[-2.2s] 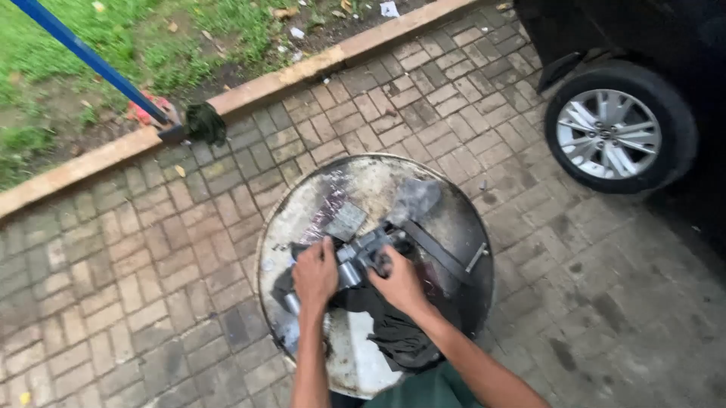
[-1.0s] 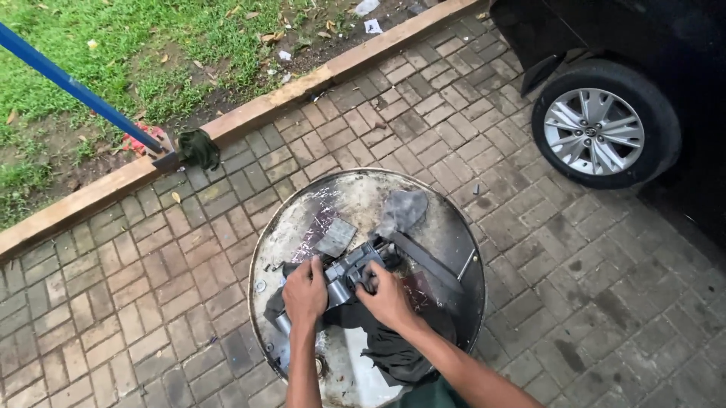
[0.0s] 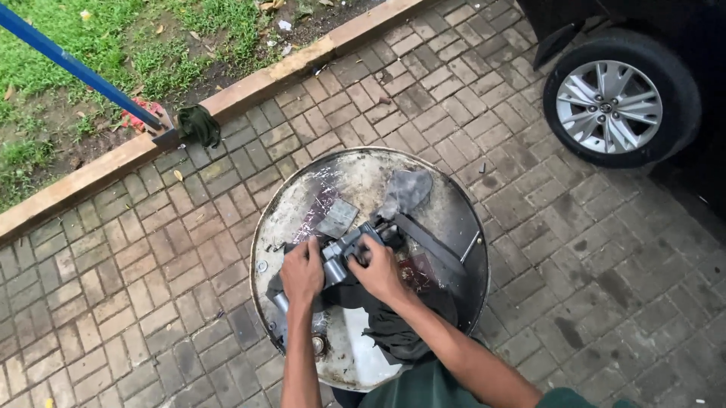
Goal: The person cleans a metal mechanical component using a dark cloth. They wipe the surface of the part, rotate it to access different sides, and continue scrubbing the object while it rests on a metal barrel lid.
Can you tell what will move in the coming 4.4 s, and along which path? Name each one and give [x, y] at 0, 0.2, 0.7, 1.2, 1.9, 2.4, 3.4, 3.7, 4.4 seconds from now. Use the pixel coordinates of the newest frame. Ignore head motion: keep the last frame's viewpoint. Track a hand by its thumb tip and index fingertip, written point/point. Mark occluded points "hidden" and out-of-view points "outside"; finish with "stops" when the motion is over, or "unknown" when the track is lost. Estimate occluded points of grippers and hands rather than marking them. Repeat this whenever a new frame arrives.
small dark scrubbing cloth: [361, 254] [364, 260] [364, 257] [362, 255] [361, 255] [357, 253] [375, 250] [372, 257] [354, 255]

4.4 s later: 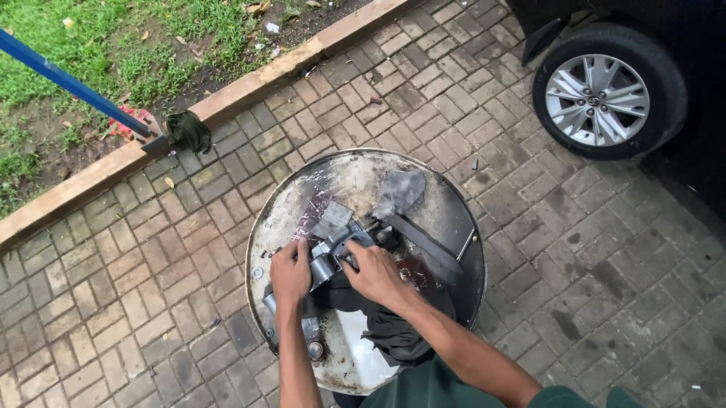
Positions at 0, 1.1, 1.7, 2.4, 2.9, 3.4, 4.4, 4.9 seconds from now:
small dark scrubbing cloth: [349, 257] [348, 261] [352, 265] [356, 261] [358, 268] stops
right hand: [344, 260]/[344, 251] [346, 262]/[347, 265] [348, 271]/[347, 254] [349, 262]/[349, 264] [352, 270]/[350, 271] stops

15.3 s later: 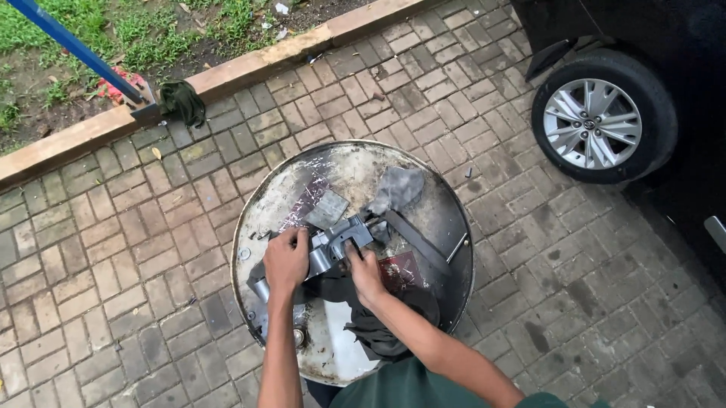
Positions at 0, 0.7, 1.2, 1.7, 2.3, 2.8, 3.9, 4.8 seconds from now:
small dark scrubbing cloth: [355, 248] [352, 250] [353, 252] [363, 264] [353, 252] stops
right hand: [348, 243]/[350, 253] [348, 247]/[353, 255] [346, 249]/[348, 259] [359, 254]/[358, 254] [344, 250]/[343, 262] [344, 255]/[345, 259] [345, 255]/[347, 263] [348, 250]/[352, 256]

